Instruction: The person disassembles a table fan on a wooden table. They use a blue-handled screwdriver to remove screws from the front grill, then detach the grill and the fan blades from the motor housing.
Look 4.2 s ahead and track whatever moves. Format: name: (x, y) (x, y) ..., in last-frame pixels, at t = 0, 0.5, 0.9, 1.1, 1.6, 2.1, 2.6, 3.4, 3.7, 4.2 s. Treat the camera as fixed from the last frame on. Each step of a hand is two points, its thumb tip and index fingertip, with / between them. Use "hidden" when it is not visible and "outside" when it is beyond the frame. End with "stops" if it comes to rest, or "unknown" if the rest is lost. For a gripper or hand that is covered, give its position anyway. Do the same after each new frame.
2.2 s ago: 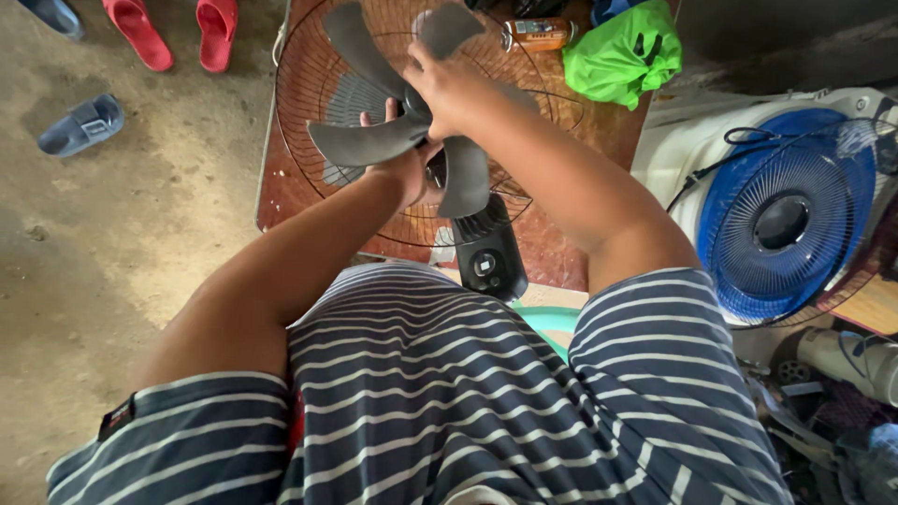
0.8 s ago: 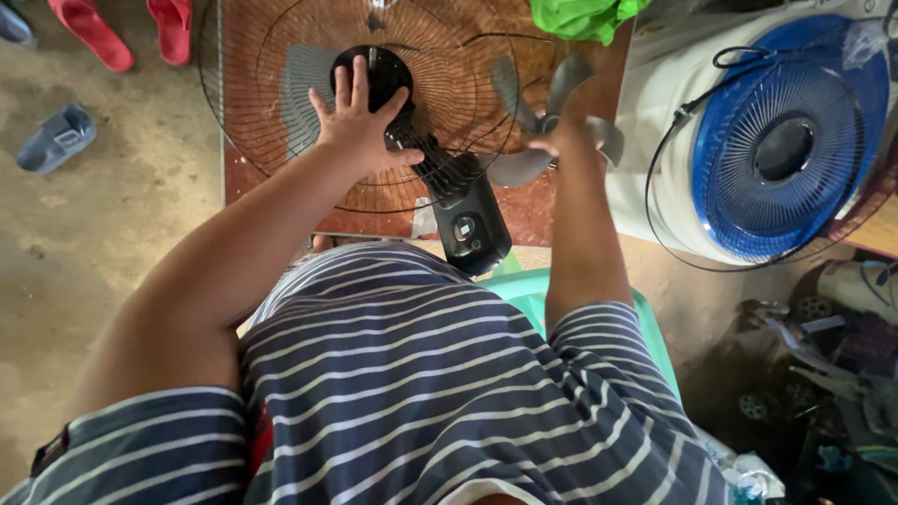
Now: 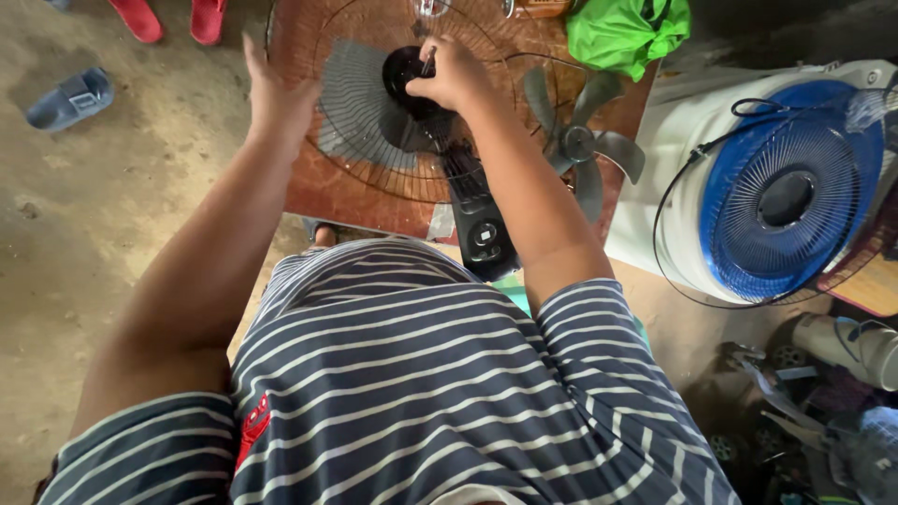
black grill locking nut: (414, 73) (417, 87) (414, 83) (419, 93) (421, 90) (420, 90) (415, 87) (418, 87) (416, 81) (612, 32)
left hand: (312, 82)/(258, 27) (291, 101)/(285, 57) (296, 98)/(284, 51) (296, 98)/(283, 50) (296, 92)/(284, 49) (300, 93)/(283, 47) (296, 90)/(277, 42) stops
right hand: (413, 90)/(431, 62) (431, 104)/(410, 71) (415, 97)/(426, 70) (408, 90)/(408, 75) (387, 58)/(412, 77) (408, 76)/(427, 59) (419, 106)/(413, 62) (411, 85)/(422, 43) (409, 91)/(418, 25) (589, 18)/(614, 11)

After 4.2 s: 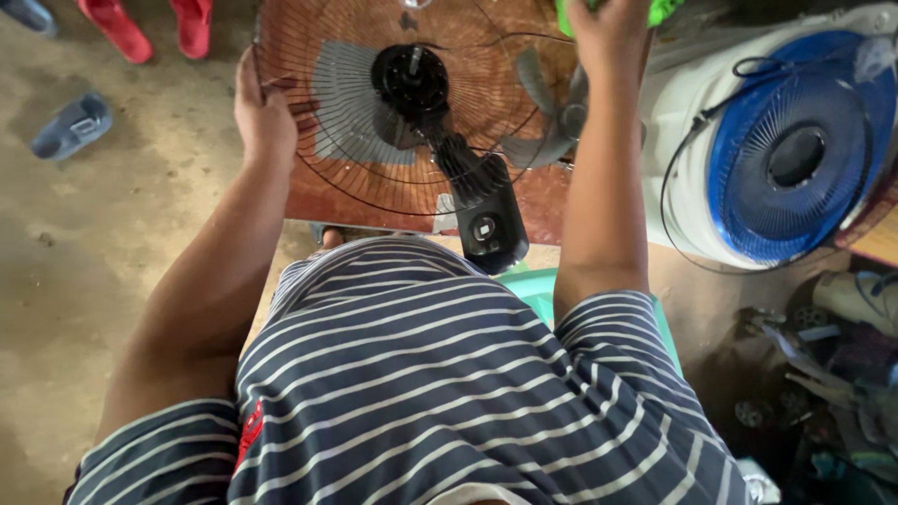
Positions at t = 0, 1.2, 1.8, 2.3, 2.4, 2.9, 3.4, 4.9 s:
grey five-blade fan propeller: (564, 119) (564, 119) (564, 119) (564, 119) (564, 119) (564, 119) (592, 124) (579, 107)
black wire rear fan grill: (404, 79) (412, 36) (427, 28) (457, 63) (464, 71) (492, 87) (549, 92) (571, 105)
black fan motor and base: (452, 154) (438, 130) (415, 98) (413, 117) (418, 122) (474, 148) stops
left hand: (278, 96)/(255, 49) (266, 53)/(228, 3) (270, 42)/outside (295, 38)/outside (301, 35)/outside (318, 21)/outside (340, 29)/outside (401, 31)/outside
right hand: outside (427, 146)/(441, 103) (405, 129)/(415, 79) (412, 127)/(402, 91) (417, 124)/(404, 95) (501, 186)/(526, 173) (562, 147)/(573, 143) (550, 131)/(561, 138)

